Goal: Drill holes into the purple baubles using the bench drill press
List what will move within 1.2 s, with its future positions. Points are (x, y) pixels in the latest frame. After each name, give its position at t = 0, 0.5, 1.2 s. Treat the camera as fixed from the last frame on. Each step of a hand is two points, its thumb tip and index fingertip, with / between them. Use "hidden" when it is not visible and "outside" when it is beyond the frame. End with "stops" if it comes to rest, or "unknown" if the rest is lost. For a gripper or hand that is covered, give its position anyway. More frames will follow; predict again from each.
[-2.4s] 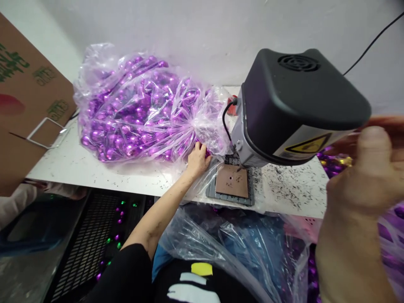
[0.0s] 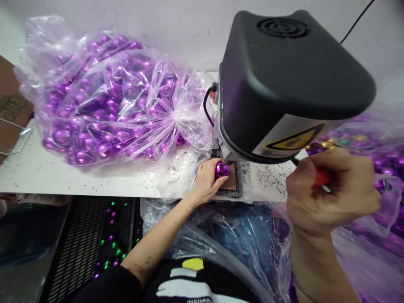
drill press feed lever with red grip: (319, 178) (299, 191) (275, 187)
right hand: (292, 165)/(302, 166) (281, 173)/(276, 167) (266, 176)/(260, 173)

